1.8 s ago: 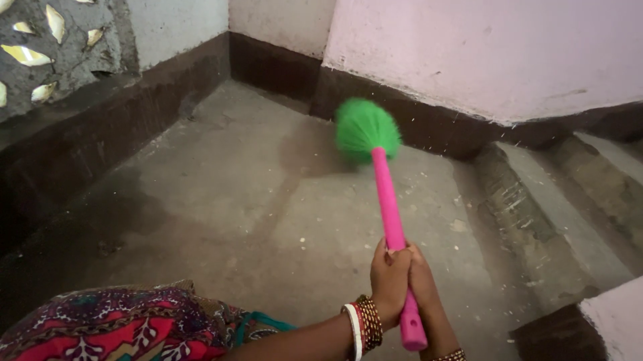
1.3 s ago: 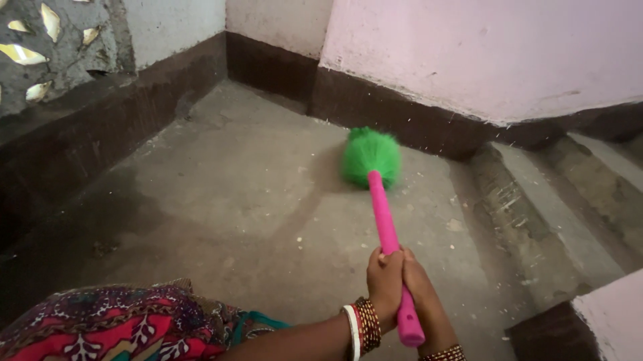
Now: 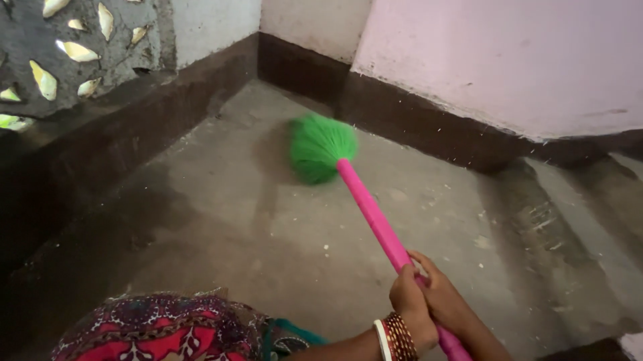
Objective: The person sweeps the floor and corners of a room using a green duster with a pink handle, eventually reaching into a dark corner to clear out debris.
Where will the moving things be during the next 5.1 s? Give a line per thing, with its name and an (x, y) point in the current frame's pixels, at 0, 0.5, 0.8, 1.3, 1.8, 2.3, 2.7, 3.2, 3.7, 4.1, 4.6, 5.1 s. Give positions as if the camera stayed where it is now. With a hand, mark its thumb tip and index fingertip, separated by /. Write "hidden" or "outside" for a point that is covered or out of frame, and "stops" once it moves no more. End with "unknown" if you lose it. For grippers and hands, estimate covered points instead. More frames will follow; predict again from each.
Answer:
green broom with pink handle: (350, 175) (368, 180) (343, 174) (340, 159) (351, 184) (389, 168) (411, 193) (411, 186) (478, 194) (471, 206) (418, 189) (415, 186)
left hand: (408, 267)/(421, 270) (395, 242)/(404, 248) (378, 241)/(394, 244) (391, 244)/(408, 248) (401, 268)/(412, 268) (420, 257)/(424, 254) (433, 256)/(429, 256) (437, 228)/(448, 241) (475, 258)/(470, 270) (474, 259)/(468, 272) (451, 239)/(447, 240) (474, 227)/(449, 203)
right hand: (407, 283)/(405, 255) (397, 249)/(390, 243) (378, 253)/(376, 239) (400, 259)/(400, 237) (401, 282)/(397, 261) (420, 262)/(415, 252) (437, 266)/(423, 266) (442, 272)/(426, 275) (444, 302)/(429, 303) (443, 305)/(435, 307) (485, 298)/(452, 301) (457, 250)/(447, 234)

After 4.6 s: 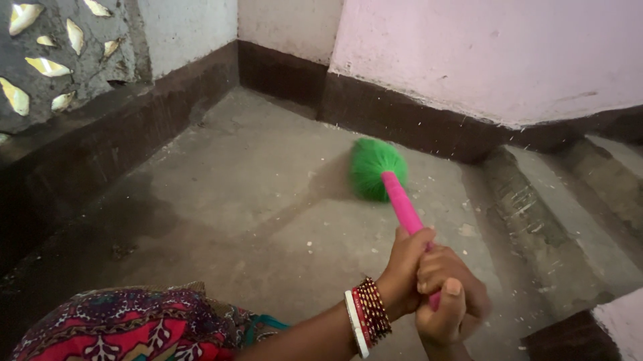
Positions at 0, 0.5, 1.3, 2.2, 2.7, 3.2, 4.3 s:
green broom with pink handle: (392, 183) (390, 181) (438, 171) (386, 185) (383, 177) (369, 171) (399, 179)
left hand: (428, 229)/(425, 231) (445, 215)/(424, 195) (486, 265)/(457, 225) (423, 248)/(426, 256) (406, 212)/(415, 227) (412, 219)/(410, 234) (432, 226)/(427, 244)
right hand: (456, 280)/(428, 287) (434, 239)/(425, 225) (463, 254)/(449, 250) (413, 252)/(405, 242) (416, 258)/(396, 272) (440, 272)/(413, 290) (443, 303)/(414, 300)

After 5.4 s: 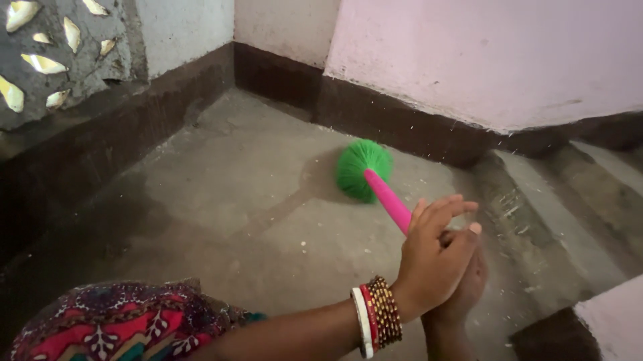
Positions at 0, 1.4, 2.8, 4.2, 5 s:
green broom with pink handle: (375, 180) (375, 192) (344, 182) (389, 192) (399, 186)
left hand: (474, 229)/(474, 210) (404, 252)/(404, 256) (371, 262)/(378, 262) (414, 229)/(408, 240) (401, 233)/(396, 239)
right hand: (471, 242)/(445, 241) (400, 256)/(389, 262) (371, 266)/(368, 250) (415, 263)/(402, 278) (367, 274)/(371, 274)

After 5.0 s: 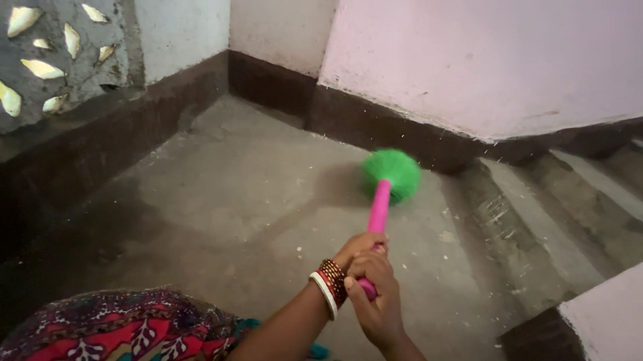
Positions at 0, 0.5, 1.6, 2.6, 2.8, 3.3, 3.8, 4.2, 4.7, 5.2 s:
green broom with pink handle: (383, 192) (308, 164) (356, 182) (408, 191) (406, 229) (423, 210) (434, 214) (461, 215) (453, 227) (449, 226)
left hand: (386, 238)/(381, 244) (350, 218)/(349, 225) (374, 236)/(374, 242) (400, 250)/(396, 254) (397, 251)/(397, 256) (435, 222)/(452, 215) (459, 274)/(468, 269) (454, 282)/(462, 280) (433, 238)/(450, 247) (439, 235)/(447, 242)
right hand: (349, 279)/(353, 279) (348, 274)/(349, 275) (348, 269)/(358, 288) (346, 281)/(362, 302) (345, 278)/(352, 288) (445, 246)/(427, 237) (468, 273)/(438, 273) (450, 284)/(436, 281) (435, 257)/(412, 261) (435, 254)/(417, 245)

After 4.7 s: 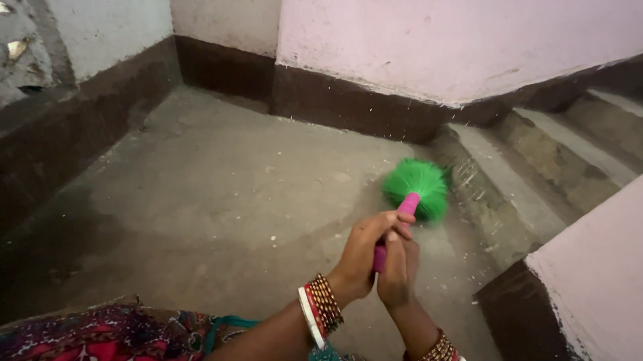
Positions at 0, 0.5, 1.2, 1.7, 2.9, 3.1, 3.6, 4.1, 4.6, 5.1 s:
green broom with pink handle: (410, 204) (406, 202) (407, 205) (366, 187) (334, 181) (331, 170) (396, 180) (395, 194) (391, 195) (387, 187)
left hand: (390, 217)/(408, 224) (397, 212)/(405, 219) (398, 248)/(386, 239) (395, 261)/(377, 250) (385, 272)/(356, 258) (388, 273)/(357, 252) (402, 269)/(392, 248) (408, 263)/(400, 240) (400, 251)/(401, 248) (394, 242)/(392, 245)
right hand: (395, 235)/(374, 241) (395, 231)/(378, 225) (384, 232)/(382, 236) (367, 243)/(370, 247) (357, 257)/(357, 242) (360, 252)/(359, 231) (384, 242)/(389, 234) (394, 234)/(390, 240) (392, 227)/(375, 234) (378, 229)/(361, 236)

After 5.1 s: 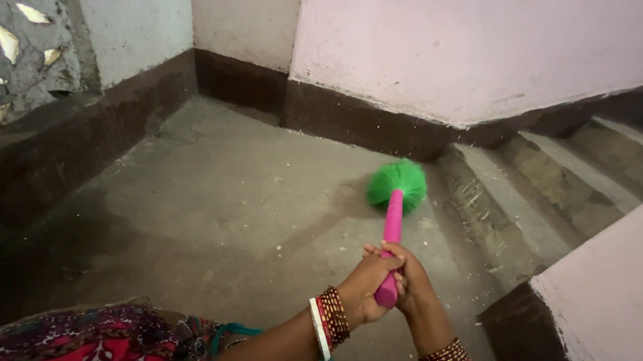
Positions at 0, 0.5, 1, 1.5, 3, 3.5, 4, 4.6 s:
green broom with pink handle: (396, 202) (359, 187) (367, 171) (399, 187) (379, 194) stops
left hand: (401, 256)/(400, 260) (379, 240)/(376, 246) (392, 253)/(385, 248) (395, 254)/(398, 255) (397, 252)/(396, 256) (383, 243)/(393, 248) (374, 234)/(386, 247) (378, 240)/(396, 249)
right hand: (385, 243)/(368, 249) (381, 243)/(381, 253) (386, 242)/(374, 253) (394, 244)/(389, 247) (393, 241)/(391, 255) (395, 237)/(383, 228) (387, 257)/(375, 275) (373, 267)/(369, 277)

